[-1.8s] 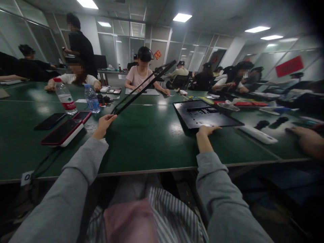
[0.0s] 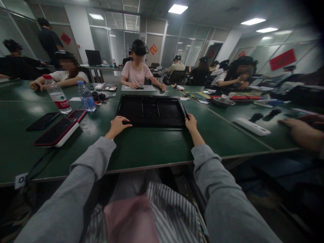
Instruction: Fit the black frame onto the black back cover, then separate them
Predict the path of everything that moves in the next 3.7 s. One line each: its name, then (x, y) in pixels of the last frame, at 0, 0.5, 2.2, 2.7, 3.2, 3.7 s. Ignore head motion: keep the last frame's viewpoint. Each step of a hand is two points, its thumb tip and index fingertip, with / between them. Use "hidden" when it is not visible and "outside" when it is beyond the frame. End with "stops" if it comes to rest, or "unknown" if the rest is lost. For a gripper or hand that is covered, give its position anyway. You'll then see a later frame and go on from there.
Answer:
black rectangular frame: (151, 111) (150, 110) (147, 112) (147, 114) (147, 114) (178, 109)
black back cover: (151, 111) (150, 111) (147, 112) (147, 114) (147, 114) (178, 109)
left hand: (131, 125)/(129, 122) (120, 118)/(118, 113) (112, 117)/(110, 117) (112, 117)/(110, 118) (111, 116)/(110, 118) (107, 115)/(106, 116)
right hand: (185, 118)/(185, 113) (184, 120)/(184, 114) (177, 115)/(179, 111) (179, 117)/(179, 116) (178, 115)/(179, 110) (195, 116)/(203, 113)

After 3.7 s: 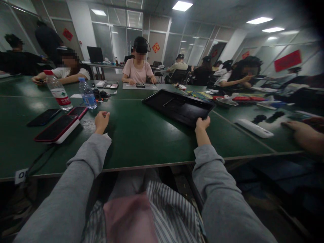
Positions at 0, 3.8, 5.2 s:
black rectangular frame: (180, 108) (142, 112) (138, 80)
black back cover: (180, 108) (209, 111) (207, 112)
left hand: (108, 113)/(107, 113) (123, 122)/(118, 121) (117, 107)/(112, 111)
right hand: (197, 116)/(204, 113) (176, 117)/(177, 111) (218, 126)/(239, 126)

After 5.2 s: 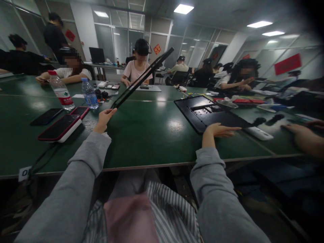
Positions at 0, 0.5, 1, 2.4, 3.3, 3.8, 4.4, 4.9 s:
black rectangular frame: (140, 80) (135, 67) (138, 73) (151, 109) stops
black back cover: (208, 113) (207, 110) (177, 107) (151, 110) stops
left hand: (119, 107)/(114, 110) (115, 104)/(113, 110) (117, 106)/(112, 109) (128, 122)/(128, 119) (121, 116)/(120, 111) (117, 117)/(116, 114) stops
right hand: (218, 127)/(239, 127) (203, 119)/(218, 118) (188, 118)/(197, 111) (184, 116)/(187, 111) (184, 118)/(184, 114) unknown

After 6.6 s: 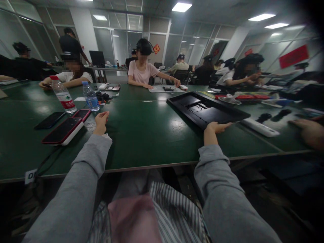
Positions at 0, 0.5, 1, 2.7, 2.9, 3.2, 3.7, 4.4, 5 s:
black rectangular frame: (204, 110) (204, 103) (205, 93) (145, 118) (147, 118) (148, 117) (148, 110) (142, 83) (152, 93)
black back cover: (204, 110) (207, 111) (212, 112) (212, 112) (212, 112) (212, 112) (209, 110) (203, 106) (157, 113)

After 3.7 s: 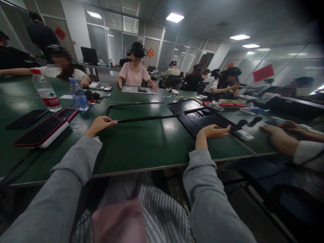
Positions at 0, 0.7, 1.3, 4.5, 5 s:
black rectangular frame: (140, 112) (135, 84) (144, 95) (183, 113) (193, 112)
black back cover: (196, 114) (191, 111) (149, 115) (183, 113) (192, 114)
left hand: (116, 123)/(110, 121) (110, 111)/(105, 116) (115, 116)/(109, 116) (109, 117)/(110, 114) (103, 117)/(103, 115)

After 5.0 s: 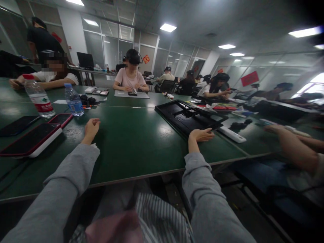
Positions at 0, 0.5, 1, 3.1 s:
black rectangular frame: (188, 116) (163, 99) (134, 123) (134, 99)
black back cover: (187, 118) (187, 118) (187, 118) (165, 115)
left hand: (99, 122)/(99, 120) (103, 119)/(99, 114) (99, 126)/(99, 121) (107, 120)/(102, 121)
right hand: (199, 129)/(213, 125) (183, 118)/(191, 106) (167, 127)/(167, 123) (179, 126)/(182, 119)

